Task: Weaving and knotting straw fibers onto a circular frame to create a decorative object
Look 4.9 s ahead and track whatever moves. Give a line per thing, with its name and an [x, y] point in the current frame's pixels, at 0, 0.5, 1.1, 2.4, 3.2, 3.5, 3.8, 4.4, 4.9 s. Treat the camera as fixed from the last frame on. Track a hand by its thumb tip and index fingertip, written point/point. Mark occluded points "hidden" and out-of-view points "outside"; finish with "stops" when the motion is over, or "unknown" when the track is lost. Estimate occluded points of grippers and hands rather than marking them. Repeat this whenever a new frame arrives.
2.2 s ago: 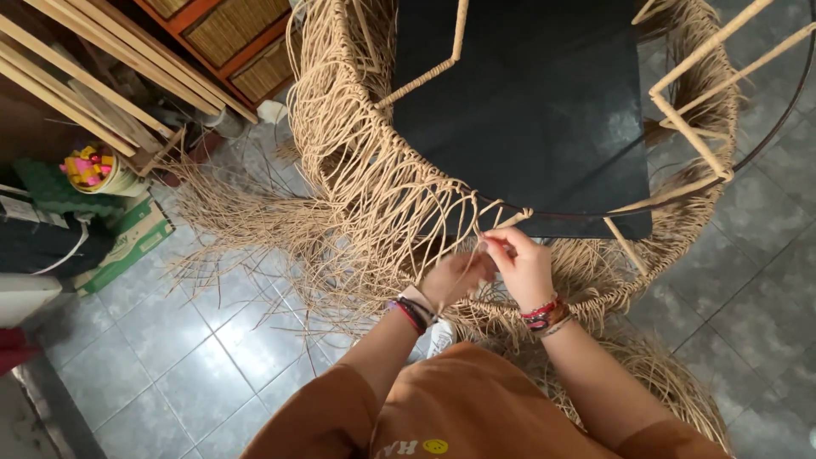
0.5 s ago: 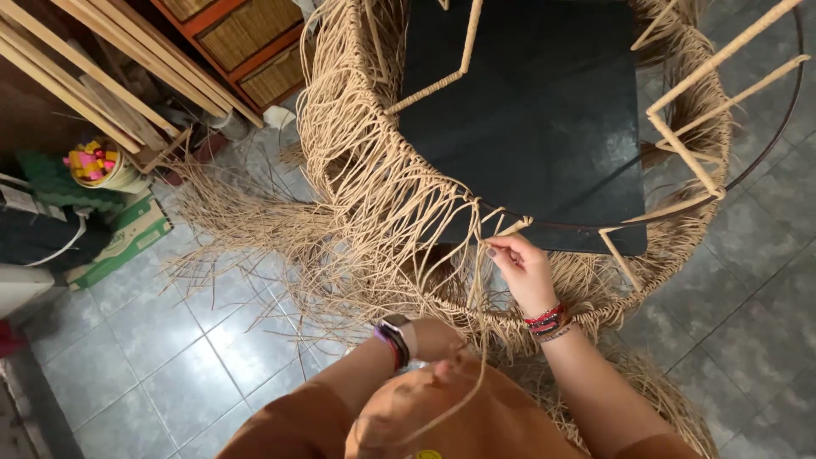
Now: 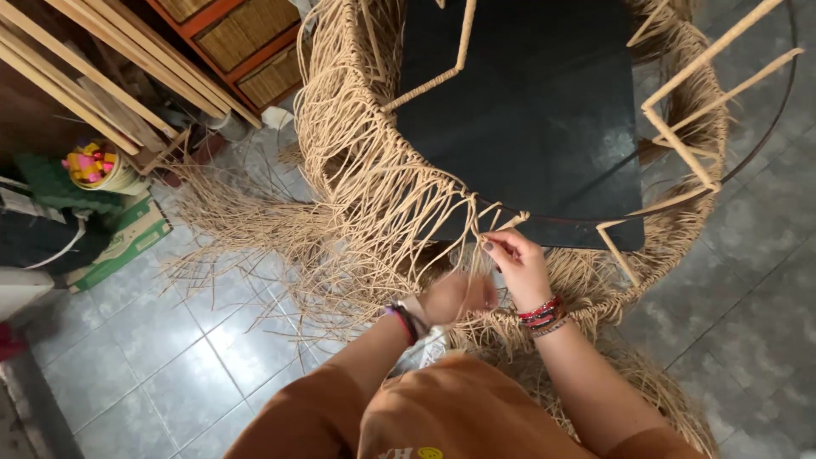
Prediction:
long straw strand: [476, 252] [474, 238] [471, 238] [486, 220] [477, 212] [479, 236] [467, 240] [436, 216] hidden
left hand: [487, 300]/[496, 302] [482, 279]/[490, 278] [473, 268]/[489, 276] [485, 168]/[487, 174] [482, 135]/[471, 145] [456, 194]/[470, 192] [465, 243]/[472, 261] [437, 248]/[443, 235] [360, 290]/[355, 276]
right hand: [485, 244]/[482, 235] [485, 241]/[481, 231] [479, 239]/[476, 230] [496, 239]/[481, 232] [492, 256]/[477, 249] [488, 270]/[470, 270] [464, 292]/[461, 288] [469, 200]/[471, 198] [461, 193]/[464, 188]

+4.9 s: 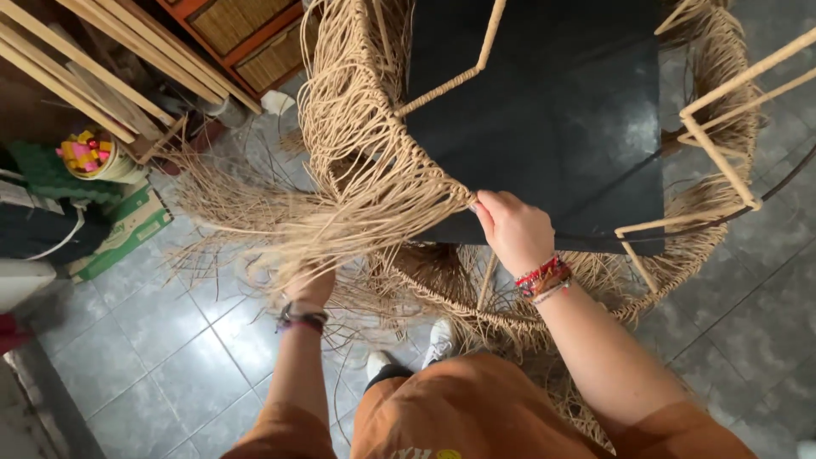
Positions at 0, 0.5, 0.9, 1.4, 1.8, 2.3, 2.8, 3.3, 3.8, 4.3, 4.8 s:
circular wire frame with straw fringe: [542, 128] [537, 122] [536, 117] [530, 118] [528, 123] [486, 133] stops
left hand: [365, 293]/[360, 277] [470, 229]/[416, 161] [452, 169]/[396, 132] [438, 192]/[383, 138] [442, 210]/[374, 162] [388, 259]/[394, 260] [296, 231]/[319, 222] [78, 205]/[90, 180] [316, 240]/[323, 229] [452, 326]/[465, 332] outside
right hand: [475, 205]/[479, 199] [473, 203]/[485, 206] [467, 201]/[482, 204] [465, 217]/[473, 192] [474, 245]/[464, 230] [411, 240]/[431, 221] [372, 218]/[378, 219] [329, 210]/[332, 208] [341, 249]/[358, 229] [442, 396]/[472, 366] outside

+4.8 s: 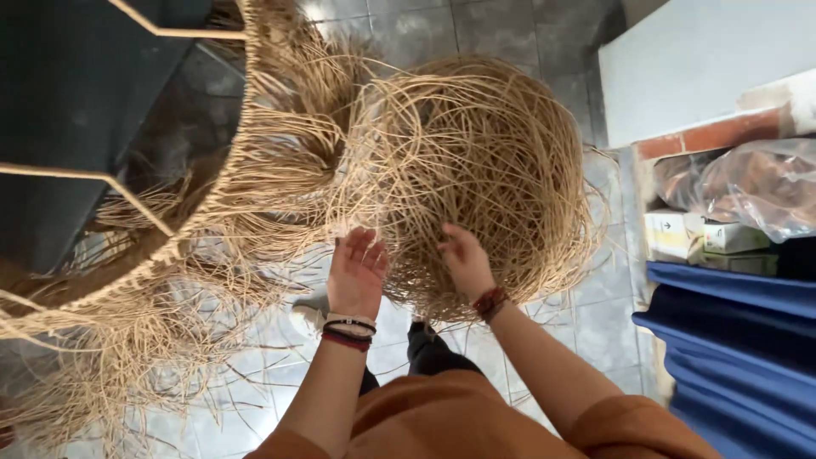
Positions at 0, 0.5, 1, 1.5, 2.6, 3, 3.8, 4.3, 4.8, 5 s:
long straw strand: hidden [464, 197] [506, 308] [511, 304] [554, 256] [561, 258] [543, 225] [606, 225] [595, 274] [567, 271]
left hand: [339, 239]/[360, 231] [379, 257]/[397, 254] [481, 243]/[526, 261] [503, 327]/[518, 310] [514, 246]/[525, 234] [585, 234]/[608, 283] [513, 264]/[535, 251] [492, 226]/[497, 212] [589, 231]/[607, 255] [547, 312]/[550, 336]
right hand: [450, 253]/[444, 228] [464, 204]/[465, 192] [501, 321]/[518, 340] [542, 268]/[500, 258] [573, 268]/[554, 267] [600, 263]/[541, 268] [557, 218]/[541, 211] [719, 269]/[689, 279] [632, 329]/[582, 314] [602, 214]/[580, 220]

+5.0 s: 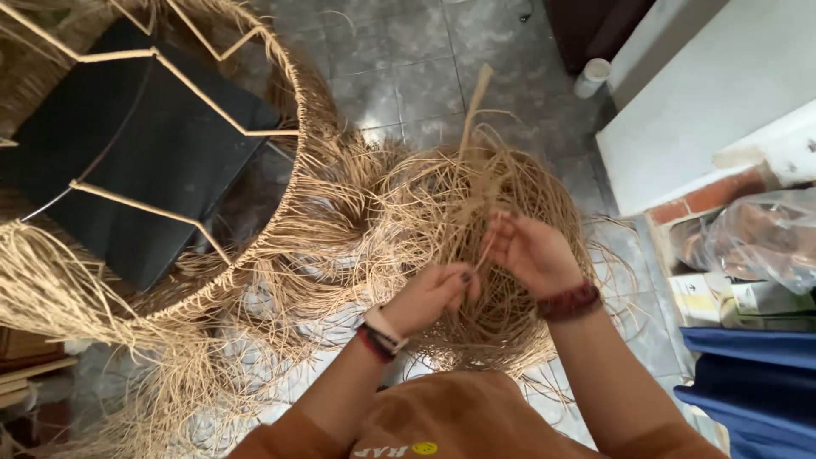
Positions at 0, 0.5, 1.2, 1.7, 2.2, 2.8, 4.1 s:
long straw strand: [485, 252] [481, 248] [469, 244] [438, 279] [472, 302] [465, 251] [451, 251]
left hand: [468, 280]/[473, 302] [487, 267]/[484, 261] [464, 254]/[462, 260] [427, 293]/[433, 313] [444, 223]/[458, 225] [425, 286]/[431, 306] [404, 276]/[418, 280]
right hand: [510, 212]/[494, 216] [484, 257]/[475, 258] [474, 246]/[489, 223] [457, 239]/[440, 245] [487, 301]/[480, 300] [499, 219]/[489, 216] [517, 234]/[510, 228]

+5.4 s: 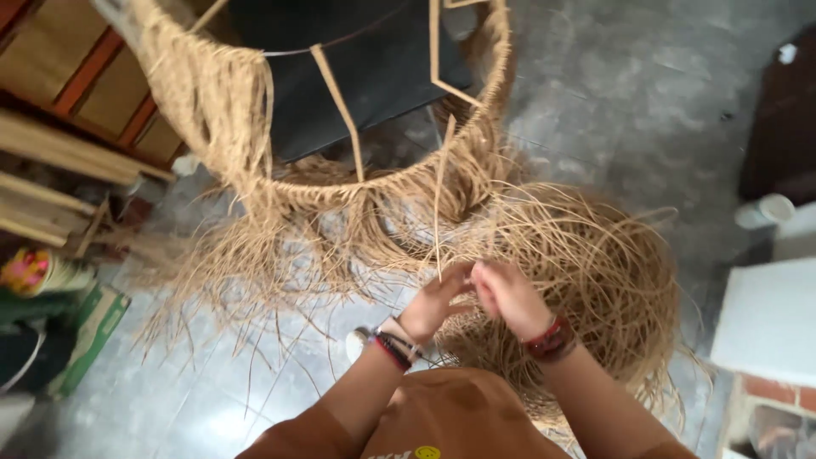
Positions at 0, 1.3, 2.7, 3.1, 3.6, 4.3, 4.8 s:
long straw strand: [449, 261] [230, 232] [224, 231] [237, 244] [264, 235] [278, 149] [283, 118]
left hand: [463, 277]/[476, 263] [210, 206]/[237, 199] [132, 315]/[175, 237] [220, 251]/[228, 251] [254, 251]/[225, 217] [235, 196]/[230, 208] [262, 152]/[256, 134]
right hand: [475, 262]/[485, 300] [254, 246]/[263, 270] [305, 240]/[306, 240] [255, 251]/[268, 259] [273, 234]/[274, 227] [313, 119]/[315, 121] [306, 90]/[304, 99]

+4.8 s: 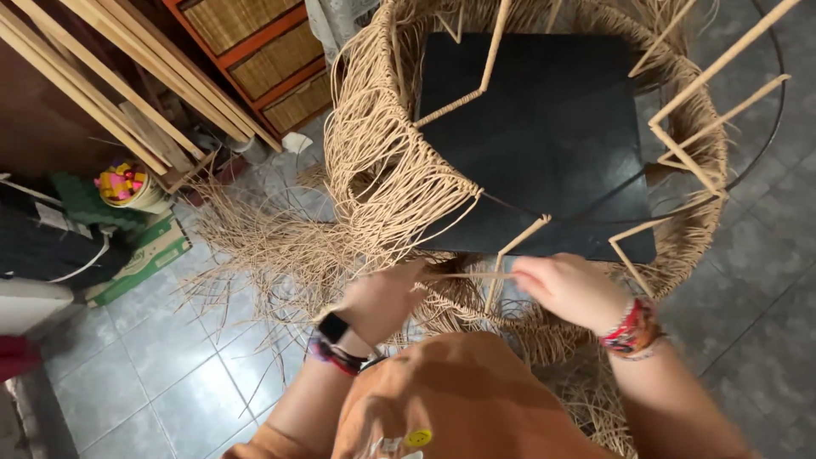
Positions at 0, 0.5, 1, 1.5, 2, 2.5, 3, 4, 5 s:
long straw strand: [469, 275] [475, 260] [526, 280] [491, 192] [507, 242] [519, 249] [516, 243] [493, 240] [482, 247]
left hand: [426, 292]/[426, 264] [415, 261]/[421, 255] [432, 277]/[438, 247] [491, 245]/[495, 200] [494, 282]/[498, 274] [530, 213]/[518, 213] [518, 212]/[515, 212] [479, 284]/[471, 300] [501, 290]/[505, 299]
right hand: [519, 277]/[505, 272] [552, 272]/[525, 257] [561, 265]/[539, 264] [514, 201]/[518, 206] [512, 264]/[500, 253] [523, 255]/[531, 259] [533, 250]/[530, 237] [495, 252]/[496, 256] [493, 245]/[487, 243]

